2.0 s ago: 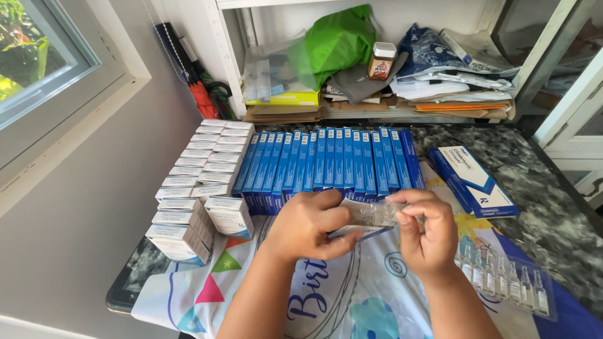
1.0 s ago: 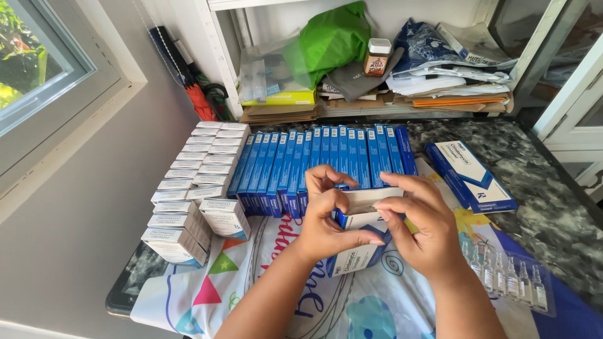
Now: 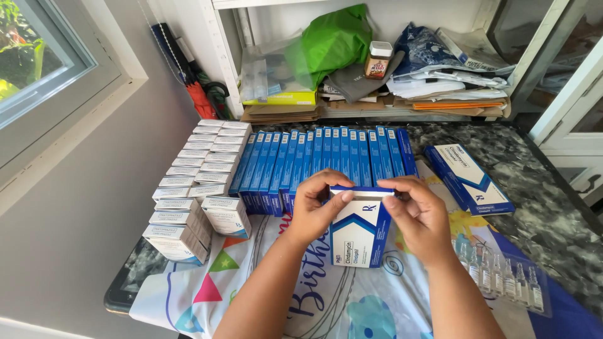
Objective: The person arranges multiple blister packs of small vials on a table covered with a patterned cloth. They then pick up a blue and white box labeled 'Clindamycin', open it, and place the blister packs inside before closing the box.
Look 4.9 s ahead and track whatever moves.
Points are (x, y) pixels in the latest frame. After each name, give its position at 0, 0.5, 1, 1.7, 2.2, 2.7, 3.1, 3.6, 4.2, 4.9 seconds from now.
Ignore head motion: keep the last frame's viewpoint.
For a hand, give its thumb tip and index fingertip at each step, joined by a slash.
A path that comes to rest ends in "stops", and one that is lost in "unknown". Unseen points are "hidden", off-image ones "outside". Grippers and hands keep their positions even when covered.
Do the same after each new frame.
blue and white Clindamycin box: (359, 231) (357, 234) (358, 238) (356, 237) (357, 238) (357, 233) (368, 241) (446, 200) (424, 193) (431, 208)
dark blue medicine box: (406, 153) (406, 153) (406, 153) (406, 153) (406, 153) (406, 153) (406, 153) (406, 153) (406, 153) (420, 168)
left hand: (351, 196)/(348, 185) (346, 206)/(350, 203) (348, 219)/(350, 209) (349, 219)/(359, 207) (341, 234)/(356, 212) (352, 208)/(359, 199) (367, 198)/(366, 187) (410, 247)/(406, 197) (415, 245)/(424, 211) (422, 258)/(419, 210)
right hand: (387, 199)/(382, 185) (388, 202)/(381, 200) (398, 207)/(386, 206) (390, 213)/(389, 210) (376, 234)/(385, 220) (375, 202)/(381, 196) (388, 195)/(398, 196) (510, 172)/(503, 180) (431, 180)/(429, 174) (429, 185)/(436, 178)

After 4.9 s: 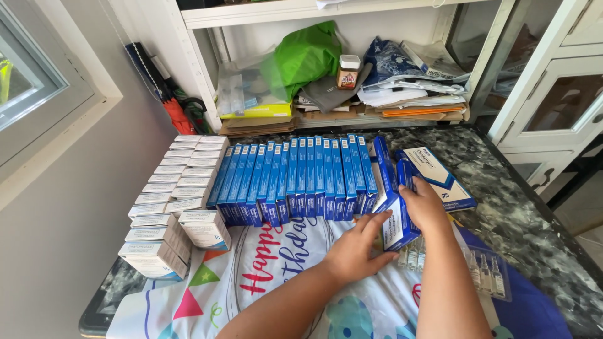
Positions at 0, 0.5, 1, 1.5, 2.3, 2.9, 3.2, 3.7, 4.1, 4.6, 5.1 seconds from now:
blue and white Clindamycin box: (401, 209) (398, 192) (415, 153) (323, 192) (308, 258) (304, 251) (302, 244) (308, 237) (309, 235) stops
dark blue medicine box: (384, 170) (376, 169) (373, 164) stops
left hand: (395, 257)/(389, 211) (393, 259)/(380, 208) (383, 247)/(358, 194) (320, 217)/(335, 173) (292, 281)/(344, 236) (291, 270)/(332, 234) (291, 261)/(329, 236) (295, 245)/(323, 226) (301, 259)/(333, 219) (303, 259)/(334, 223) (312, 248)/(331, 226)
right hand: (399, 187)/(406, 180) (396, 182)/(410, 166) (405, 175)/(431, 148) (328, 230)/(331, 196) (355, 244)/(353, 236) (348, 250)/(345, 235) (348, 238)/(349, 229) (349, 220)/(355, 216) (356, 215)/(359, 208) (355, 223)/(360, 218) (376, 193)/(377, 197)

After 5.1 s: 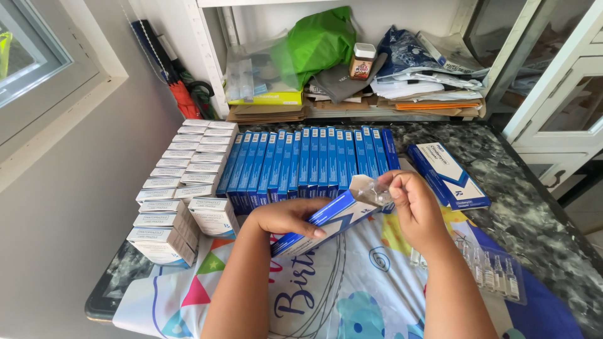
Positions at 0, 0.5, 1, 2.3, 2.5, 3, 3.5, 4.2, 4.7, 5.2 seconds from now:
blue and white Clindamycin box: (322, 224) (328, 243) (341, 264) (322, 255) (325, 258) (332, 250) (329, 253) (321, 250) (311, 250) (313, 256)
clear blister pack of vials: (379, 195) (369, 193) (373, 206) (368, 199) (364, 198) (384, 202) (409, 200) (413, 206) (407, 241) (408, 267)
left hand: (322, 239)/(341, 218) (335, 222)/(338, 217) (340, 240)/(347, 221) (319, 225)/(348, 208) (321, 227)/(348, 206) (330, 224)/(350, 203) (329, 230)/(348, 214) (322, 227)/(340, 209) (317, 233)/(338, 219) (321, 240)/(340, 228)
right hand: (391, 187)/(392, 191) (389, 183)/(392, 183) (382, 180)/(389, 193) (373, 196)/(377, 199) (368, 198)/(371, 194) (388, 187)/(384, 189) (447, 172)/(441, 179) (451, 174)/(445, 182) (421, 186)/(414, 190) (393, 206)/(387, 207)

